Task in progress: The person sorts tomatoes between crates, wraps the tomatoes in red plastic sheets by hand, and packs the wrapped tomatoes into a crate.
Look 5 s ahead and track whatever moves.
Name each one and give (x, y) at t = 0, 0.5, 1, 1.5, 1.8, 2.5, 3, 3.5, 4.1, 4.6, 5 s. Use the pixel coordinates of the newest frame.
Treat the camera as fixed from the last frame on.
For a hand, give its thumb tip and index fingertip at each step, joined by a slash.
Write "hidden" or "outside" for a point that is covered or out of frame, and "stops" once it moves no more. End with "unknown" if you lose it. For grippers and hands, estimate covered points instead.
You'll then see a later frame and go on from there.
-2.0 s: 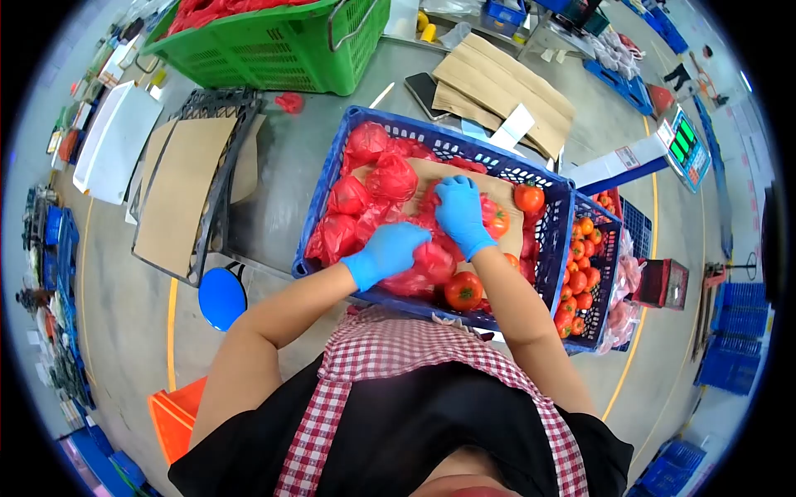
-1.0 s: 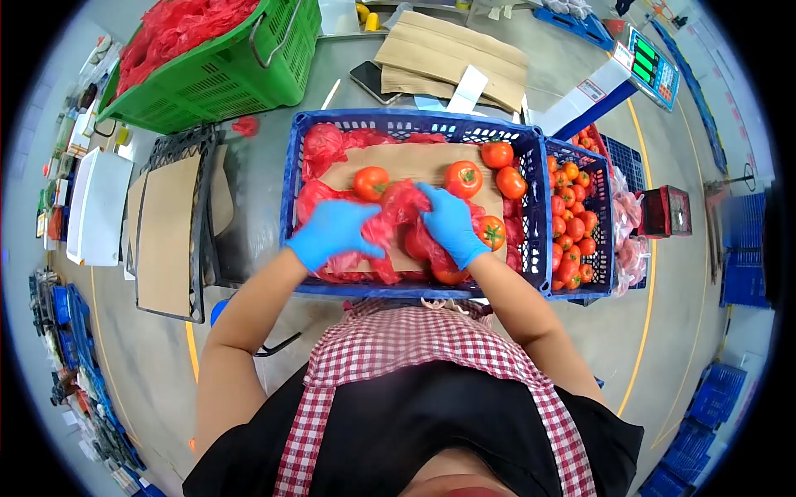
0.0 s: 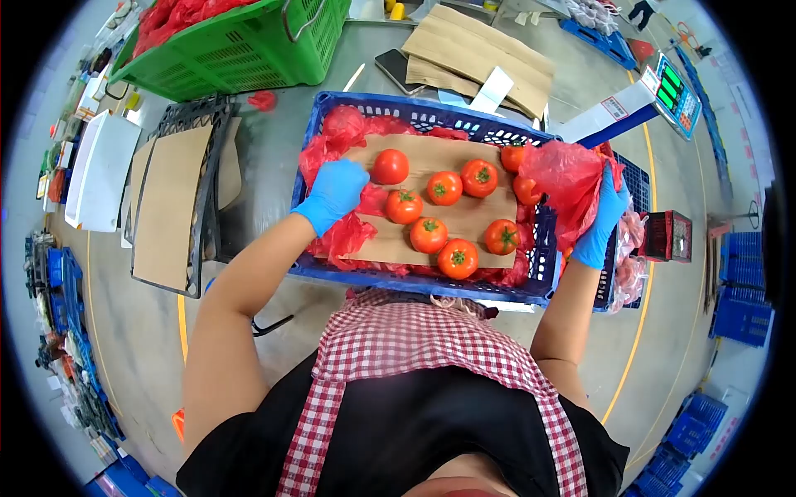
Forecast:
red tomato: hidden (369, 190) (369, 190) (369, 190) (369, 190) (369, 190) (369, 190) (369, 190) (369, 190) (378, 186) (386, 183)
red tomato: (429, 235) (429, 235) (429, 235) (429, 235) (429, 235) (429, 235) (421, 234) (426, 224) (555, 222) (591, 257) hidden
red tomato: (458, 258) (458, 258) (458, 258) (458, 258) (458, 258) (458, 258) (451, 261) (445, 263) (537, 269) (575, 276) hidden
red tomato: hidden hidden hidden hidden hidden (326, 222) (342, 222) (382, 227) (550, 228) (577, 253) hidden
red plastic sheet: (566, 184) (439, 176) (371, 152) (364, 204) (341, 201) hidden hidden hidden hidden hidden hidden
red plastic sheet: (338, 186) (324, 225) (311, 226) (352, 213) (334, 208) hidden hidden hidden hidden hidden hidden
red plastic sheet: (345, 127) (345, 127) (346, 136) (347, 158) (319, 170) hidden hidden hidden hidden hidden hidden
left hand: (353, 181)/(357, 177) (341, 237)/(345, 208) (316, 214)/(320, 202) (373, 163)/(383, 132) (333, 172)/(347, 152) outside (344, 243)/(351, 205) (365, 197)/(396, 195) (553, 246)/(559, 207) (417, 199)/(401, 154) (414, 183)/(395, 150)
right hand: (604, 162)/(602, 156) (428, 140)/(437, 104) (362, 131)/(356, 121) (348, 170)/(360, 153) (329, 162)/(345, 135) (472, 210)/(475, 194) (423, 257)/(427, 210) (426, 242)/(436, 209) (586, 237)/(543, 211) (608, 267)/(589, 251) (587, 265)/(577, 260)

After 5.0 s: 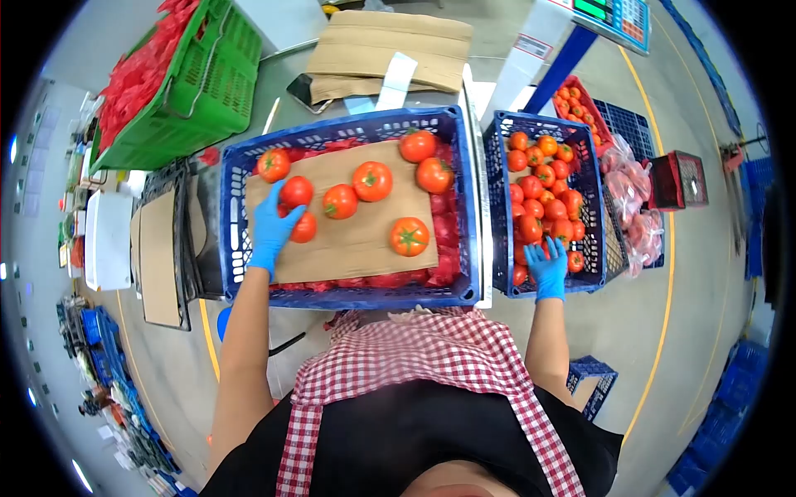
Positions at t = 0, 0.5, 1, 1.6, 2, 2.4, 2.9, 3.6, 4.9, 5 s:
red tomato: (296, 191) (319, 190) (337, 170) (540, 156) (535, 197) hidden hidden hidden hidden hidden
red tomato: (281, 214) (298, 218) (324, 225) (536, 208) hidden hidden hidden hidden hidden hidden
red tomato: (301, 226) (301, 226) (301, 226) (301, 226) (301, 226) (318, 254) (362, 234) (454, 195) hidden hidden
red tomato: (340, 201) (340, 201) (340, 201) (340, 201) (340, 201) (340, 201) (366, 185) (463, 151) hidden hidden
red tomato: (372, 181) (378, 183) (426, 176) (567, 190) (554, 187) hidden hidden hidden hidden hidden
red tomato: (418, 145) (418, 145) (418, 145) (418, 145) (418, 145) (418, 145) (418, 145) (418, 145) (382, 144) (368, 153)
red tomato: (408, 236) (408, 236) (408, 236) (408, 236) (408, 236) (408, 236) (400, 242) (522, 154) hidden hidden
left hand: (306, 207)/(284, 181) (326, 212)/(313, 173) (300, 165)/(355, 171) (523, 200)/(506, 153) (379, 216)/(354, 174) (346, 246)/(321, 202) (363, 209)/(358, 164) (461, 138)/(465, 143) (369, 129)/(384, 136) (339, 138)/(374, 140)
right hand: (557, 241)/(547, 236) (383, 197)/(361, 166) (455, 179)/(410, 156) (593, 206)/(549, 162) (568, 189)/(547, 180) (550, 169)/(545, 161) (408, 253)/(387, 238) (560, 165)/(499, 133) (436, 187)/(421, 172) (427, 181)/(417, 171)

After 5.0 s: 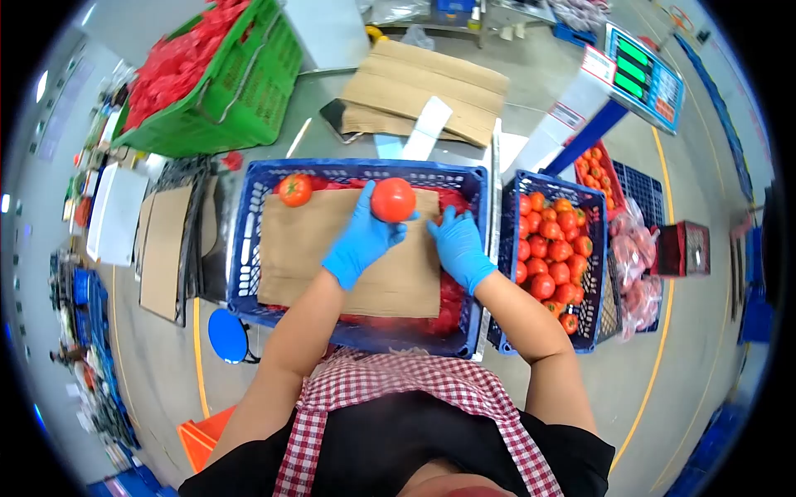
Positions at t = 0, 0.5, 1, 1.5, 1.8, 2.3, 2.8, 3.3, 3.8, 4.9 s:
red tomato: (295, 190) (295, 190) (297, 188) (327, 198) (431, 251) (531, 273) hidden hidden hidden hidden
red tomato: (393, 200) (421, 206) (555, 238) hidden hidden hidden hidden hidden hidden hidden
red tomato: (440, 221) (484, 228) (578, 253) hidden hidden hidden hidden hidden hidden hidden
brown cardboard sheet: (351, 253) (351, 253) (351, 253) (351, 253) (351, 253) (351, 241) (365, 240) (244, 229) (177, 246) (175, 246)
red plastic sheet: hidden hidden hidden hidden hidden hidden hidden hidden (344, 248) (362, 260)
left hand: (369, 182)/(401, 189) (417, 214)/(413, 177) (303, 184)/(287, 172) (318, 189)/(331, 195) (405, 221)/(449, 242) (296, 249)/(272, 230) (295, 253)/(275, 243) (151, 265)/(160, 256) (145, 287)/(149, 291) (323, 255)/(321, 229)
right hand: (443, 235)/(435, 223) (517, 234)/(475, 208) (596, 253)/(576, 227) (572, 245)/(559, 235) (526, 270)/(513, 250) (539, 266)/(535, 257) (537, 288)/(532, 277) (392, 269)/(397, 248) (338, 262)/(351, 240) (378, 269)/(379, 245)

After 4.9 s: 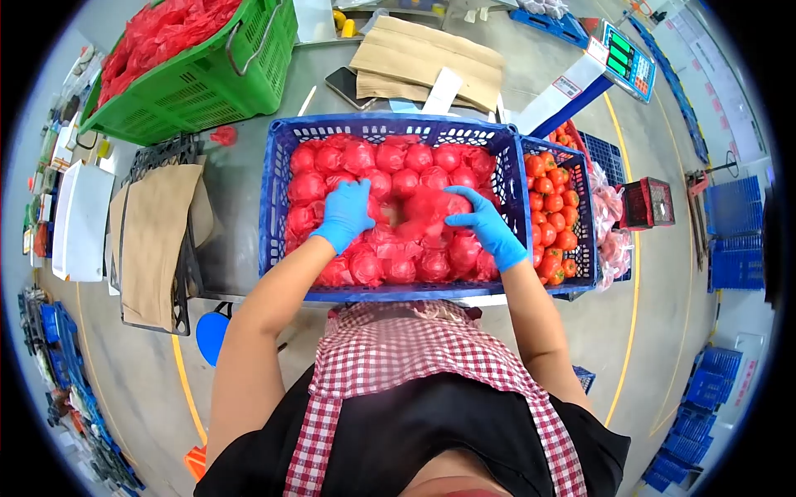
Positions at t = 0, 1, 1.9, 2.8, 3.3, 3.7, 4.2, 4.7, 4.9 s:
red plastic sheet: (429, 211) (438, 224) (457, 233) (391, 227) (379, 229) (163, 224) hidden hidden hidden
red plastic sheet: (361, 211) (366, 259) (367, 264) (353, 270) (357, 282) (190, 286) (143, 230) (351, 269) (358, 261)
red plastic sheet: hidden hidden hidden hidden hidden hidden hidden (443, 217) (453, 230)
left hand: (366, 217)/(364, 189) (388, 247)/(377, 218) (375, 255)/(385, 228) (371, 257)/(358, 205) (348, 229)/(366, 215) (144, 252)/(166, 229) (122, 187)/(133, 178) (378, 244)/(381, 217) (378, 219)/(366, 194)
right hand: (450, 217)/(445, 195) (410, 211)/(431, 190) (454, 238)/(462, 201) (400, 248)/(387, 211) (394, 236)/(382, 217) (325, 235)/(322, 210) (357, 219)/(357, 205) (442, 221)/(450, 204) (465, 193)/(477, 181)

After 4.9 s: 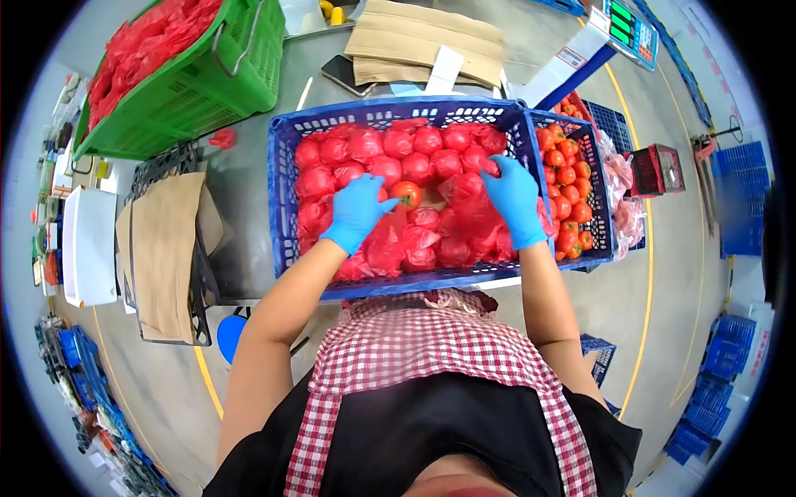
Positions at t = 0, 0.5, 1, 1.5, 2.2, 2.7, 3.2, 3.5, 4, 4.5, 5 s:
red tomato: (405, 195) (405, 195) (405, 195) (405, 195) (405, 195) (405, 195) (410, 194) (405, 189) (407, 189) (557, 154) (610, 206)
red tomato: hidden hidden hidden hidden hidden hidden hidden hidden hidden (550, 198) (600, 227)
red tomato: hidden hidden hidden (464, 194) (479, 203) (521, 191) (559, 201) (561, 221) (611, 197) (621, 181) (631, 222)
red plastic sheet: (379, 248) (396, 246) (430, 210) (337, 190) hidden hidden hidden hidden hidden hidden hidden
red plastic sheet: (473, 209) (474, 198) (490, 189) (343, 135) hidden hidden hidden hidden hidden hidden hidden
left hand: (396, 204)/(381, 180) (402, 212)/(416, 173) (441, 147)/(452, 150) (315, 109)/(346, 107) (392, 186)/(378, 163) (402, 210)/(424, 176) (405, 211)/(420, 176) (407, 210)/(413, 173) (413, 208)/(410, 173) (566, 149)/(563, 167) (617, 228)/(614, 203)
right hand: (481, 171)/(492, 158) (469, 218)/(480, 185) (495, 159)/(498, 153) (332, 144)/(360, 86) (485, 221)/(482, 178) (540, 178)/(499, 178) (571, 209)/(529, 193) (565, 221)/(525, 211) (625, 206)/(586, 184) (633, 189)/(593, 162) (636, 235)/(623, 205)

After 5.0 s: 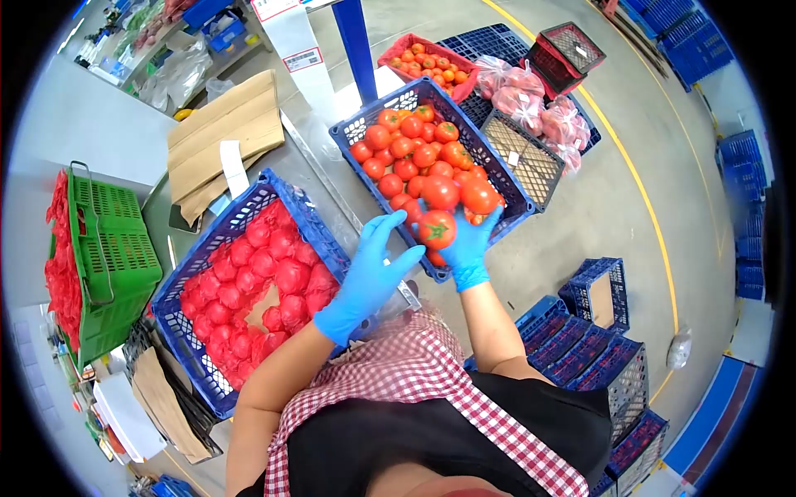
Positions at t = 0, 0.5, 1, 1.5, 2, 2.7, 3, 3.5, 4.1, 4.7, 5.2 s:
red tomato: (479, 195) (511, 199) hidden hidden hidden hidden hidden hidden hidden hidden hidden
red plastic sheet: hidden hidden hidden (263, 327) (256, 342) (248, 364) (273, 361) (201, 323) (184, 330) (251, 363) (250, 367)
red plastic sheet: hidden hidden hidden (281, 309) (290, 318) (298, 298) (306, 311) (265, 290) (263, 289) (318, 279) (309, 314)
left hand: (413, 252)/(401, 216) (257, 301)/(251, 288) (289, 320)/(268, 298) (255, 312)/(255, 307) (288, 354)/(273, 329) (238, 343)/(234, 330) (272, 354)/(271, 345) (202, 330)/(204, 316) (174, 327)/(171, 314) (254, 353)/(243, 331) (243, 346)/(236, 335)
right hand: (500, 205)/(455, 182) (513, 200)/(505, 199) (341, 231)/(336, 219) (294, 310)/(274, 301) (265, 292)/(261, 292) (282, 286)/(265, 266) (284, 292)/(270, 287) (245, 254)/(246, 245) (260, 280)/(263, 267) (300, 315)/(300, 312) (299, 316)/(298, 299)

